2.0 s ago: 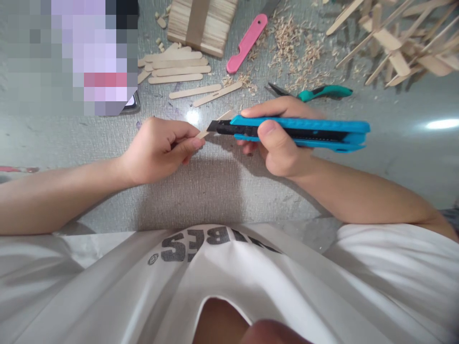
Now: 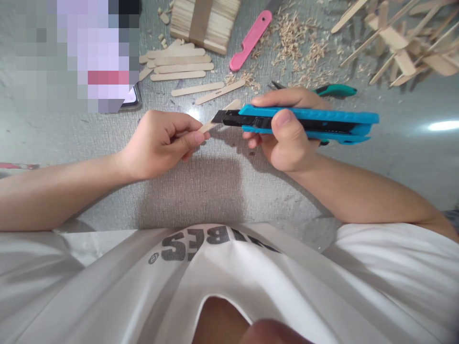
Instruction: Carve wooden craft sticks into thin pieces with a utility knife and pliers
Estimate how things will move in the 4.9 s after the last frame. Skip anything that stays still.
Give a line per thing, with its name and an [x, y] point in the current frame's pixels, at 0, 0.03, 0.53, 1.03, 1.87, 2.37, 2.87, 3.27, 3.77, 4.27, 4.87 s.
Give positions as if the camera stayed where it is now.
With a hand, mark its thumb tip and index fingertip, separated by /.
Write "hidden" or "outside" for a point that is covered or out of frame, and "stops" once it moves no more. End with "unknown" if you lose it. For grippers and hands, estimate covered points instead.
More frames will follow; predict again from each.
blue utility knife: [301, 122] [301, 122] [299, 120] [299, 119] [294, 136] [292, 145] [277, 151] [274, 153] [273, 153] [277, 147] [283, 164]
wooden craft stick: [213, 121] [213, 121] [212, 128] [213, 128] [210, 134] [207, 140] [206, 141] [206, 141] [205, 142] [203, 143] [202, 123]
left hand: [207, 135]/[198, 150] [207, 135]/[197, 150] [204, 138]/[190, 157] [205, 138]/[192, 158] [198, 137]/[193, 153] [193, 136]/[196, 134] [190, 133]/[193, 139] [188, 132]/[192, 138] [186, 128]/[190, 137] [187, 131]/[190, 135] [217, 147]/[211, 143]

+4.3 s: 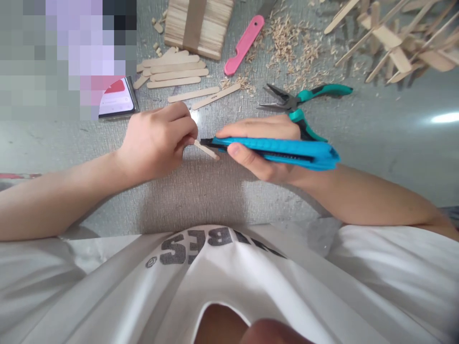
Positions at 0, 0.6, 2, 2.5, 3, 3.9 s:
blue utility knife: [273, 151] [279, 168] [284, 131] [294, 151] [290, 168] [270, 173]
wooden craft stick: [201, 147] [198, 129] [193, 126] [197, 114] [203, 152] [206, 147]
left hand: [185, 136]/[188, 140] [214, 152]/[208, 148] [214, 148]/[209, 161] [195, 134]/[188, 156] [188, 148]/[178, 154] [198, 151]/[188, 156]
right hand: [226, 149]/[216, 146] [247, 166]/[236, 138] [254, 128]/[239, 113] [270, 149]/[257, 115] [246, 160]/[230, 148] [224, 163]/[219, 151]

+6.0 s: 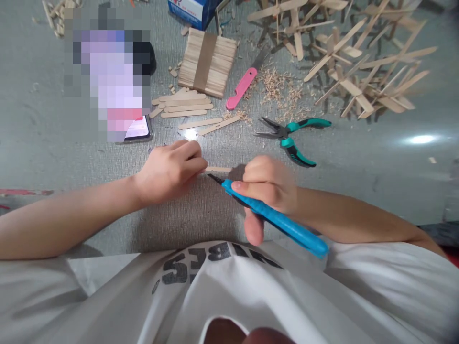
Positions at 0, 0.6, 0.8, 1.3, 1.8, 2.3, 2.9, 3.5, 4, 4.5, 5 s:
blue utility knife: [268, 214] [270, 197] [266, 196] [270, 203] [269, 195] [264, 193] [264, 191] [261, 193] [262, 196] [267, 198] [273, 190]
left hand: [196, 164]/[195, 171] [198, 160]/[199, 166] [196, 160]/[200, 167] [195, 161]/[196, 169] [193, 163]/[196, 168] [196, 161]/[202, 161] [196, 160]/[201, 162] [199, 162]/[201, 163] [195, 163]/[202, 167] [194, 162]/[198, 169] [195, 164]/[197, 171]
right hand: [246, 242]/[231, 190] [240, 200]/[229, 184] [236, 193]/[226, 182] [239, 204]/[229, 189] [233, 194]/[225, 182] [230, 191]/[220, 184] [230, 191]/[219, 182] [225, 189]/[221, 181] [226, 189]/[224, 186] [230, 190]/[226, 188] unknown

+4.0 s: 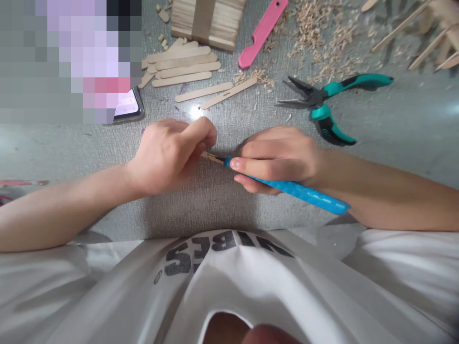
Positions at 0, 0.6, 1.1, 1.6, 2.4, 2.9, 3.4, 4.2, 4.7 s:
blue utility knife: [281, 185] [288, 187] [297, 177] [307, 166] [293, 170] [278, 170] [289, 165] [292, 179] [294, 178]
left hand: [197, 145]/[205, 150] [195, 145]/[200, 153] [196, 146]/[199, 155] [202, 139]/[201, 142] [199, 139]/[206, 139] [196, 138]/[205, 138] [192, 143]/[204, 144] [192, 145]/[198, 153] [191, 146]/[198, 153]

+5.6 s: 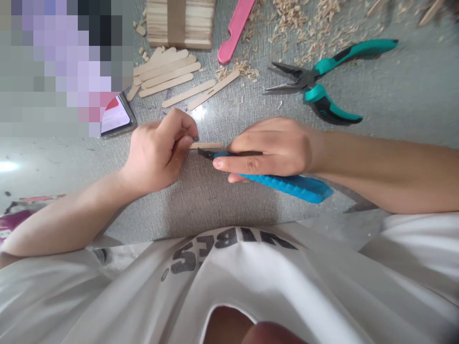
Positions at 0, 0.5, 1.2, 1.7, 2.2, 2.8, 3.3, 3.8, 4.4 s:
blue utility knife: [267, 178] [265, 176] [268, 182] [274, 189] [275, 191] [301, 168] [300, 170] [303, 166] [297, 171]
wooden craft stick: [204, 145] [204, 146] [204, 151] [203, 157] [204, 158] [205, 150] [206, 148] [204, 146] [203, 145]
left hand: [187, 139]/[188, 142] [187, 139]/[191, 143] [193, 152]/[183, 154] [195, 154]/[177, 154] [195, 156]/[176, 159] [196, 146]/[185, 136] [199, 140]/[199, 146] [200, 137]/[191, 153] [191, 138]/[192, 150]
right hand: [231, 174]/[215, 164] [230, 175]/[213, 163] [230, 178]/[210, 166] [232, 184]/[214, 172] [234, 185]/[216, 171] [245, 171]/[231, 150] [240, 165]/[231, 150] [244, 167]/[232, 152] [237, 171]/[227, 154]

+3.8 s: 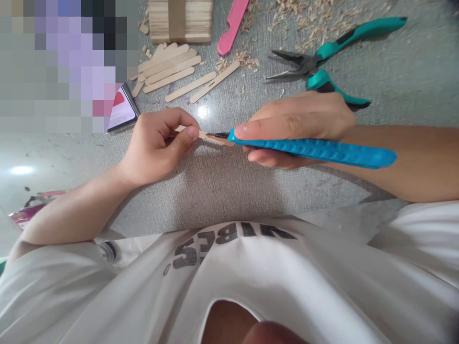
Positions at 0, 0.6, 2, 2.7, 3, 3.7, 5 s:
blue utility knife: [305, 148] [299, 153] [276, 173] [281, 182] [288, 174] [313, 148] [322, 157]
wooden craft stick: [207, 137] [206, 136] [209, 143] [211, 147] [205, 143] [207, 145] [206, 133]
left hand: [202, 127]/[194, 144] [194, 129]/[195, 142] [193, 144]/[190, 153] [195, 146]/[194, 155] [192, 144]/[190, 154] [197, 150]/[195, 146] [196, 139]/[196, 142]
right hand: [246, 154]/[234, 138] [240, 159]/[228, 141] [234, 167]/[218, 158] [243, 180]/[231, 169] unknown

